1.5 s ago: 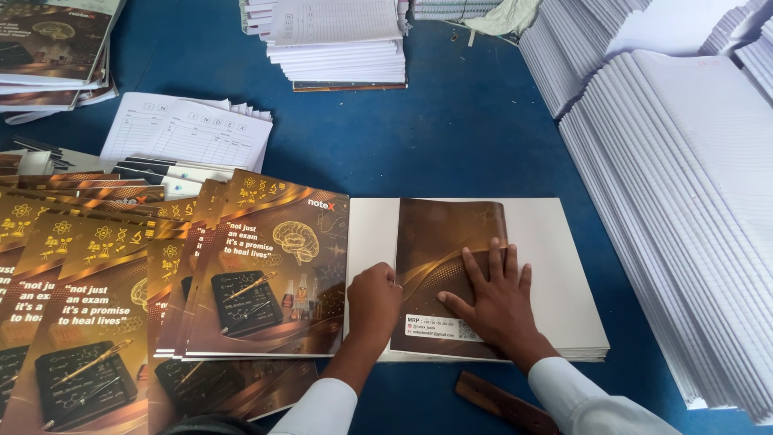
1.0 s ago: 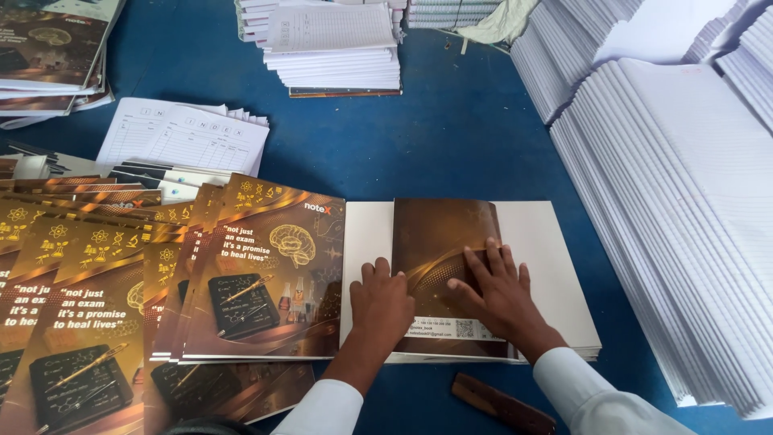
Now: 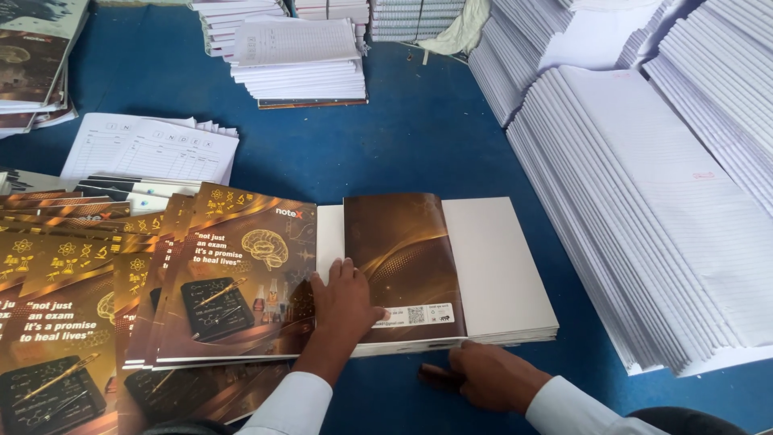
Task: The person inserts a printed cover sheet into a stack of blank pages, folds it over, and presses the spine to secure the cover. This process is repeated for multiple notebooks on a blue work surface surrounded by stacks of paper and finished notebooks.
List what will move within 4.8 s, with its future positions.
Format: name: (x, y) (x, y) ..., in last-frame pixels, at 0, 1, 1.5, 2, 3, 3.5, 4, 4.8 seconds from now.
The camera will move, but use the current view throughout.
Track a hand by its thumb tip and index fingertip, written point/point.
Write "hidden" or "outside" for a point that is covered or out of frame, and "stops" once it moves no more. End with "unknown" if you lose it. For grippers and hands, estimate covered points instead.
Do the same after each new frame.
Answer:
dark wooden creasing block: (461, 383) (449, 274) (444, 210) (442, 209) (468, 343) (475, 366) stops
brown printed cover sheet with white inside: (402, 267) (402, 264) (403, 268) (403, 267) (404, 266) (406, 264) (369, 266) (292, 249)
left hand: (388, 318)/(357, 272) (392, 325)/(403, 285) (389, 324)/(403, 289) (393, 327)/(404, 288) (399, 329)/(407, 284) (399, 327)/(405, 282) (450, 323)/(399, 261) (285, 286)/(255, 259)
right hand: (464, 384)/(460, 377) (449, 279)/(441, 256) (442, 211)/(440, 190) (445, 206)/(437, 192) (465, 351)/(463, 343) (451, 299)/(466, 288) (439, 279)/(423, 282) (443, 292)/(445, 287)

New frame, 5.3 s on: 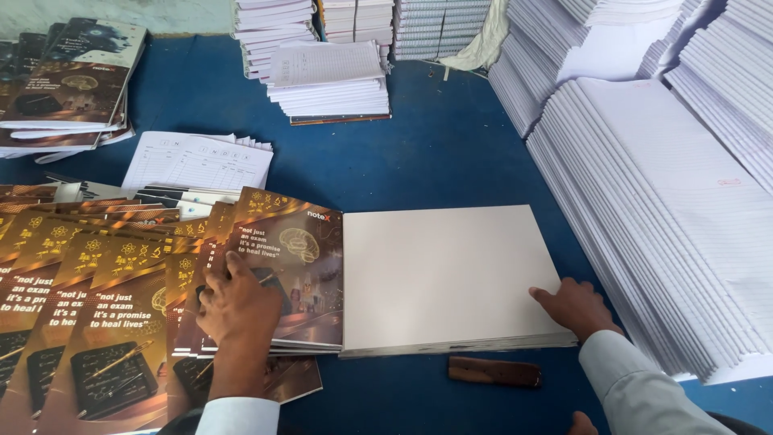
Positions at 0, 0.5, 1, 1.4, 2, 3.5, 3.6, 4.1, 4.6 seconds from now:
brown printed cover sheet with white inside: (449, 275) (449, 275) (459, 267) (464, 265) (475, 267) (424, 268) stops
left hand: (266, 289)/(224, 251) (403, 307)/(379, 278) (410, 301)/(388, 283) (360, 277)/(336, 263) (370, 282)/(365, 277) (372, 281)/(371, 275) stops
right hand: (531, 292)/(561, 291) (539, 279)/(569, 283) (569, 268)/(583, 269) (583, 269)/(584, 262) (577, 237)/(573, 248) (419, 279)/(437, 241) (417, 278)/(437, 241) (413, 280)/(433, 244) (414, 281)/(433, 248)

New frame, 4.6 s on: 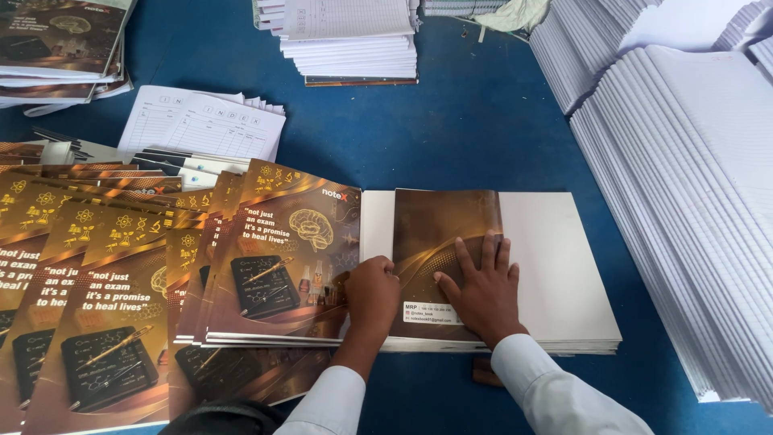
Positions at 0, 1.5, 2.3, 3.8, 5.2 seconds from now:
dark wooden creasing block: (490, 372) (504, 373) (486, 310) (486, 226) (507, 391)
left hand: (391, 273)/(391, 266) (433, 310)/(430, 264) (435, 289)/(446, 260) (435, 301)/(447, 262) (428, 300)/(438, 262)
right hand: (438, 275)/(460, 239) (525, 393)/(516, 368) (507, 321)/(487, 295) (500, 226)/(489, 215) (501, 300)/(511, 289)

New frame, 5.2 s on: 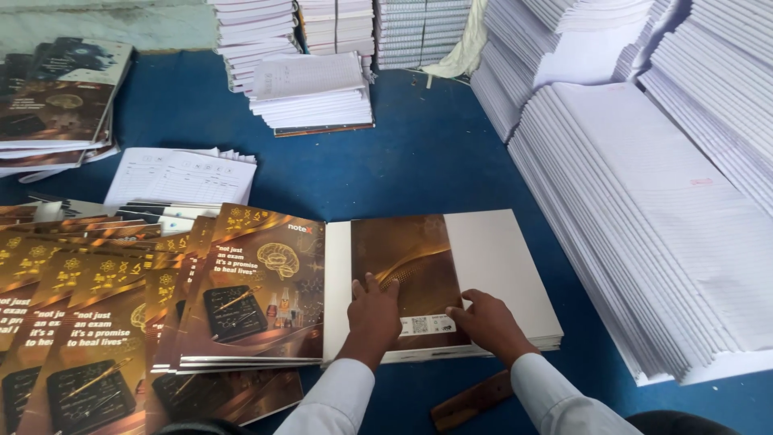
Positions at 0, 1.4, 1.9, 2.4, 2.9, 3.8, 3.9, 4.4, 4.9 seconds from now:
brown printed cover sheet with white inside: (408, 280) (301, 251) (264, 270) (261, 276) (263, 274) (55, 270) (19, 273) outside outside
bunch of folded brown noteX covers: (257, 292) (257, 292) (257, 292) (253, 286) (254, 284) (51, 279) (14, 284) outside outside
left hand: (387, 314)/(395, 279) (284, 285)/(255, 252) (230, 299)/(203, 282) (237, 302)/(157, 294) (231, 301)/(173, 300) outside outside outside outside
right hand: (449, 308)/(461, 297) (479, 285)/(489, 287) (475, 291)/(487, 290) (470, 294)/(483, 291) (471, 298)/(485, 297) (471, 303)/(486, 300) (472, 303)/(486, 301) (479, 309)/(495, 306) (474, 305)/(495, 293)

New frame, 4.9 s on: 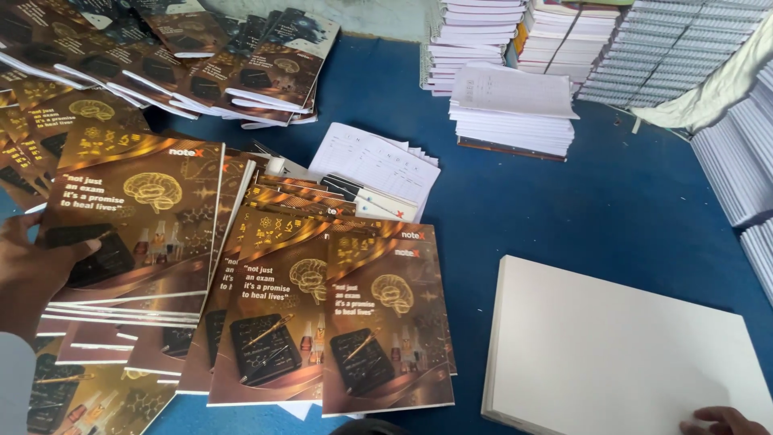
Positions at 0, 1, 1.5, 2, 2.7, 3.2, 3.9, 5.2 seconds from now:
brown printed cover sheet with white inside: (130, 214) (225, 246) stops
brown printed cover sheet with white inside: (622, 356) (622, 356) (622, 356) (622, 356) (622, 356) (632, 365) (676, 375) (631, 346)
bunch of folded brown noteX covers: (133, 227) (215, 253) stops
left hand: (96, 241)/(47, 219) (176, 219)/(126, 176) (417, 361)/(422, 321) (473, 368)/(459, 333) (517, 371)/(492, 351) (519, 365)/(493, 338) (529, 362)/(518, 335) (521, 349)/(525, 325)
right hand: (664, 407)/(694, 401) (667, 419)/(695, 417) (672, 424)/(692, 423) (675, 422)/(694, 420) outside (727, 431)/outside outside (645, 348)/(648, 314)

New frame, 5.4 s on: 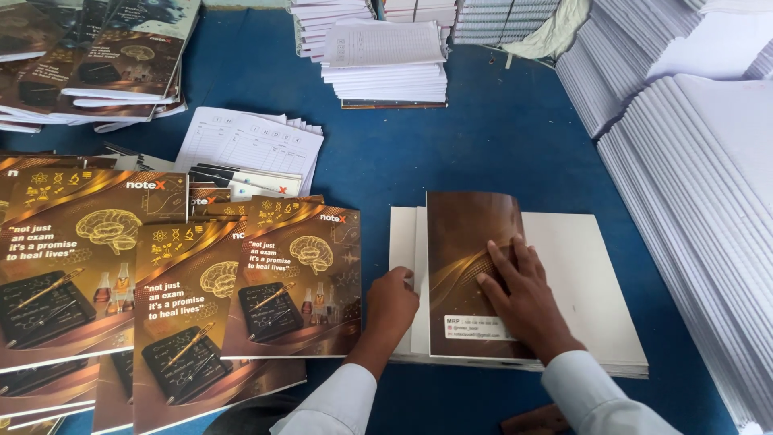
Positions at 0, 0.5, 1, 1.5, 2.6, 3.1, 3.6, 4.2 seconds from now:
dark wooden creasing block: (535, 421) (535, 421) (535, 421) (535, 421) (547, 434) (526, 348) (539, 290) (527, 210)
left hand: (410, 292)/(410, 275) (417, 290)/(413, 281) (417, 290)/(414, 280) (412, 286)/(415, 276) (450, 326)/(442, 287) (460, 298)/(472, 265) (465, 337)/(476, 265) (462, 337)/(475, 267)
right hand: (482, 278)/(492, 244) (461, 280)/(476, 247) (459, 282)/(475, 250) (457, 285)/(474, 255) outside/(540, 418) (540, 355)/(506, 332) (542, 296)/(519, 271) (524, 218)/(515, 193)

